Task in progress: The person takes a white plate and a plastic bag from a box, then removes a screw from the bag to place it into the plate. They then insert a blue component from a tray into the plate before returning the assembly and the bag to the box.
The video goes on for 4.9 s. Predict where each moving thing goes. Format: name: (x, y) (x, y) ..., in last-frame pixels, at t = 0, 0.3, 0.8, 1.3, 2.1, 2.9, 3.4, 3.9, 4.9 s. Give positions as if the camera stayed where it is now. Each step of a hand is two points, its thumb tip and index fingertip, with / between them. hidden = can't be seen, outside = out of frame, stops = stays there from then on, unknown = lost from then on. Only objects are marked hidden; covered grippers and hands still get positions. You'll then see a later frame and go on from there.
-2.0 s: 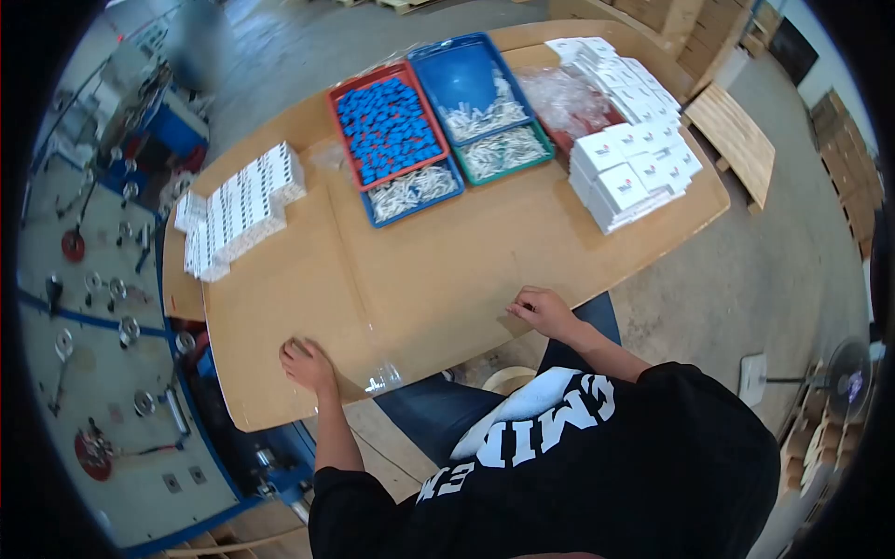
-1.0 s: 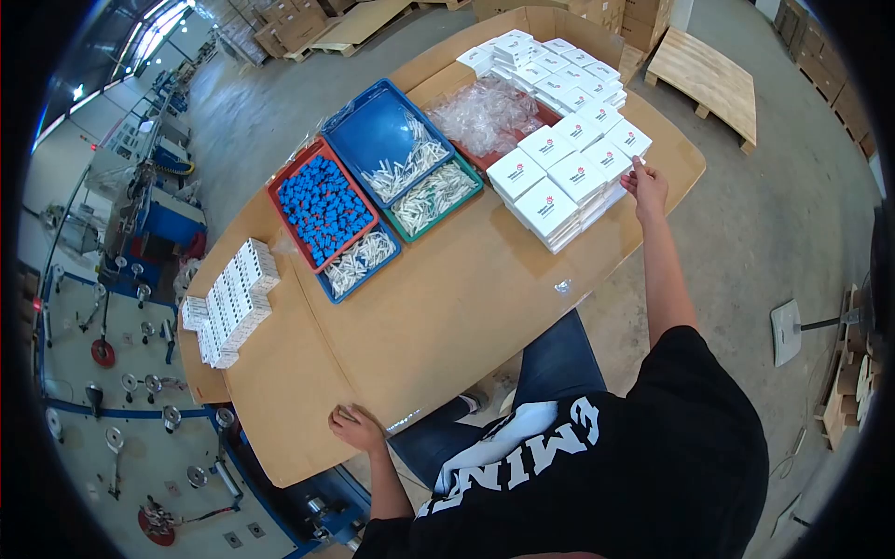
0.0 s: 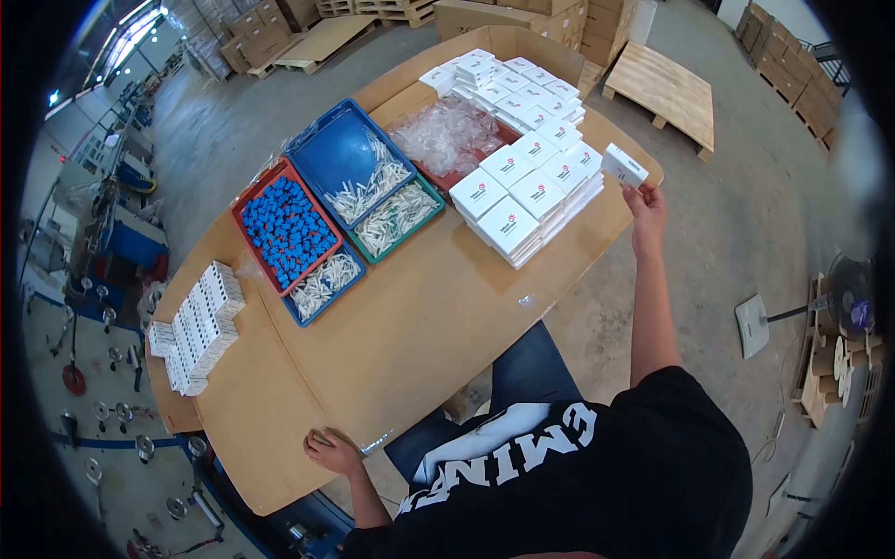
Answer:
white square plastic base plate: (628, 161) (617, 189) (412, 366) (401, 374) (398, 364) stops
white square cover with logo: (620, 169) (601, 201) (422, 358) (415, 363) (409, 357) (402, 356) stops
left hand: (323, 433)/(310, 433) (325, 432)/(308, 434) (386, 368)/(398, 350) (374, 369)/(401, 356) (388, 361)/(410, 354) (377, 364)/(400, 355) (380, 364)/(406, 358) (381, 364)/(407, 359) (377, 363)/(380, 347)
right hand: (628, 187)/(634, 180) (608, 219)/(608, 209) (429, 359)/(427, 366) (403, 390)/(387, 361) (390, 384)/(377, 354) (389, 380)/(377, 355) (391, 378)/(379, 356) (394, 377)/(382, 357) (384, 375)/(381, 351)

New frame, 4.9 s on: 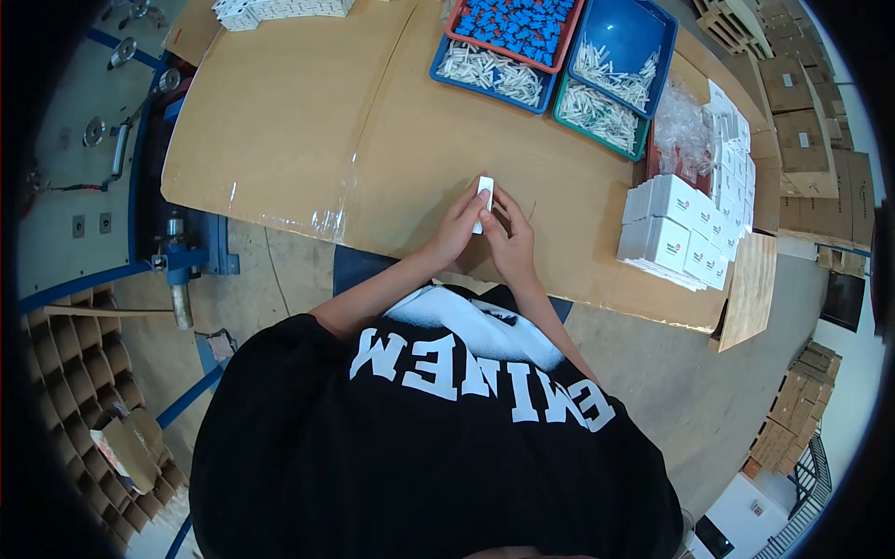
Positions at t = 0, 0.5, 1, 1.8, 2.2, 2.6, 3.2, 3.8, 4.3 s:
white square plastic base plate: (481, 203) (476, 212) (472, 210) (454, 208) (464, 165) stops
white square cover with logo: (488, 203) (483, 211) (498, 211) (533, 174) (534, 189) stops
left hand: (481, 193)/(486, 179) (477, 201)/(483, 181) (464, 195)/(481, 180) (456, 242)/(448, 184) (487, 196)/(456, 143) (514, 237)/(517, 198) (547, 260)/(554, 237) stops
right hand: (481, 214)/(494, 189) (482, 219)/(488, 191) (501, 217)/(494, 200) (537, 214)/(543, 198) (524, 226)/(534, 204) (597, 214)/(595, 227) (712, 137)/(712, 140) (714, 117)/(713, 117) (726, 117)/(726, 120)

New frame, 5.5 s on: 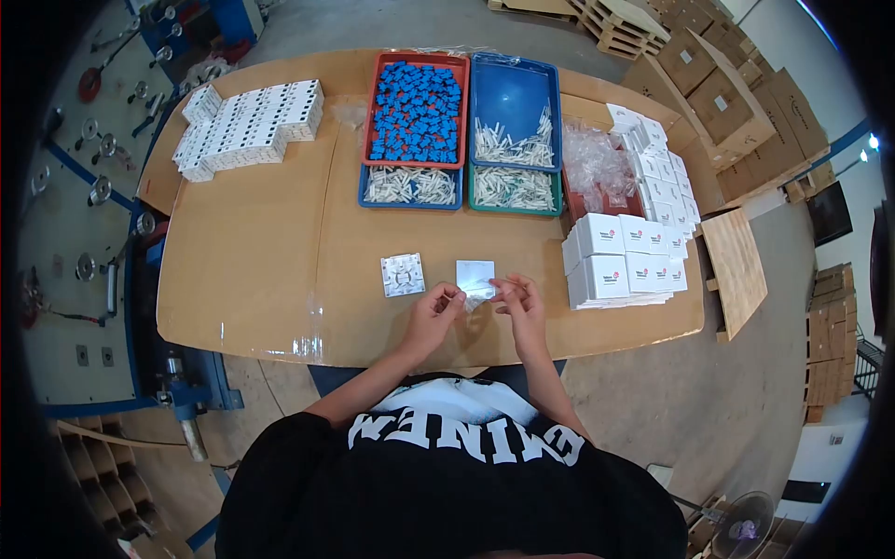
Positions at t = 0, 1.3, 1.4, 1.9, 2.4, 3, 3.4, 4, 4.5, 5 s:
small clear plastic bag: (477, 292) (444, 323) (445, 325) (445, 334) (452, 370) (445, 399) (444, 405) (424, 363) (418, 345) (414, 335)
left hand: (459, 295)/(460, 298) (444, 319)/(445, 322) (445, 323)/(443, 326) (451, 342)/(441, 327) (454, 382)/(451, 362) (457, 412)/(451, 390) (454, 416)/(448, 396) (438, 368)/(436, 355) (428, 347)/(422, 338) (414, 316)/(432, 316)
right hand: (506, 285)/(503, 279) (449, 329)/(449, 324) (451, 331)/(450, 328) (460, 336)/(464, 329) (459, 369)/(461, 364) (462, 402)/(457, 398) (461, 409)/(450, 406) (466, 359)/(456, 352) (502, 183)/(503, 179) (512, 191)/(514, 186)

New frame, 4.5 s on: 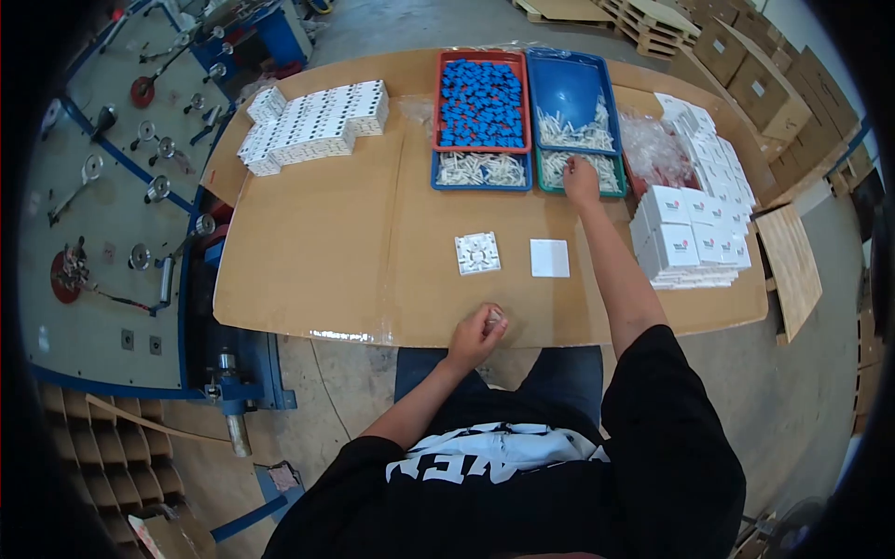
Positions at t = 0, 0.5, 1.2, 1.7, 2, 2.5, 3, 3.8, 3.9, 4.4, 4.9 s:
small clear plastic bag: (494, 320) (490, 307) (502, 312) (500, 313) (499, 311) (499, 308) (502, 305) (506, 301) (506, 303) (502, 311) (499, 315)
white wall anchor: hidden (581, 171) (515, 298) (498, 318) (495, 317) (496, 315) (498, 312) (502, 310) (502, 311) (501, 314) (496, 315)
small metal screw: hidden hidden hidden hidden hidden hidden (501, 172) (512, 283) (514, 288) hidden hidden
left hand: (504, 321)/(498, 313) (491, 286)/(508, 289) (498, 291)/(523, 311) (499, 292)/(513, 307) (495, 290)/(512, 307) (496, 286)/(514, 304) (497, 286)/(518, 303) (495, 285)/(518, 300) (497, 286)/(516, 301) (498, 291)/(513, 302) (494, 293)/(511, 299)
right hand: (568, 166)/(569, 162) (578, 171)/(580, 166) (525, 289)/(525, 286) (505, 300)/(504, 304) (523, 246)/(520, 247) (504, 174)/(497, 171) (499, 172)/(502, 168) (511, 284)/(514, 280) (515, 290)/(517, 287) (505, 298)/(510, 297) (499, 299)/(501, 301)

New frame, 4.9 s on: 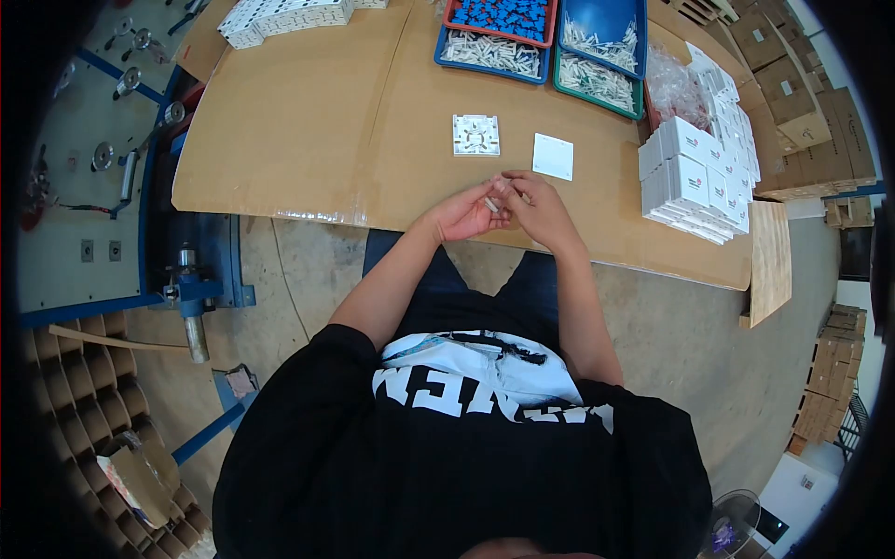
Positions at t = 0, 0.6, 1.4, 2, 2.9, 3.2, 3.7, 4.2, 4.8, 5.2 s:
small clear plastic bag: (495, 204) (500, 193) (503, 185) (504, 186) (501, 190) (501, 184) stops
small metal screw: hidden hidden (596, 51) (523, 160) hidden hidden hidden hidden hidden hidden
white wall anchor: hidden hidden hidden hidden hidden hidden (581, 81) (523, 155) (495, 184) (496, 183)
right hand: (501, 184)/(500, 188) (559, 128)/(556, 124) (600, 58)/(599, 53) (533, 159)/(528, 147) (565, 119)/(563, 118) (577, 79)/(577, 74) (576, 79)/(581, 78) (531, 158)/(526, 150) (496, 103)/(498, 103) (446, 50)/(458, 38)

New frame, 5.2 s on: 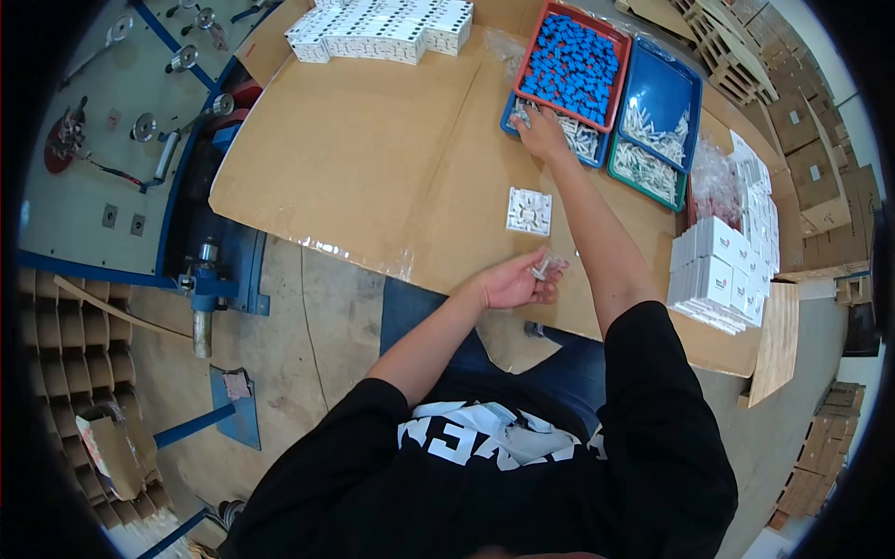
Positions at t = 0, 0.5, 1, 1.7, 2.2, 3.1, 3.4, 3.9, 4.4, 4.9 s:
small clear plastic bag: (550, 266) (546, 265) (550, 268) (555, 289) (542, 280) (527, 211) (525, 209) (522, 203) stops
white wall anchor with screw: hidden (569, 148) (559, 256) hidden hidden hidden hidden hidden hidden hidden
small blue connector: hidden hidden hidden hidden hidden hidden hidden hidden (594, 72) (518, 174)
left hand: (542, 247)/(566, 267) (542, 246)/(565, 265) (543, 253)/(562, 268) (558, 282)/(560, 284) (547, 269)/(546, 265) (521, 219)/(519, 211) (515, 216)/(514, 211) (518, 213)/(513, 203) (517, 208)/(506, 179) (528, 221)/(499, 172)
right hand: (514, 118)/(526, 106) (572, 143)/(576, 135) (573, 252)/(576, 247) (568, 291)/(567, 285) (556, 280)/(550, 270) (539, 219)/(538, 212) (534, 213)/(533, 210) (571, 146)/(570, 143) (588, 75)/(593, 72) (518, 180)/(517, 170)

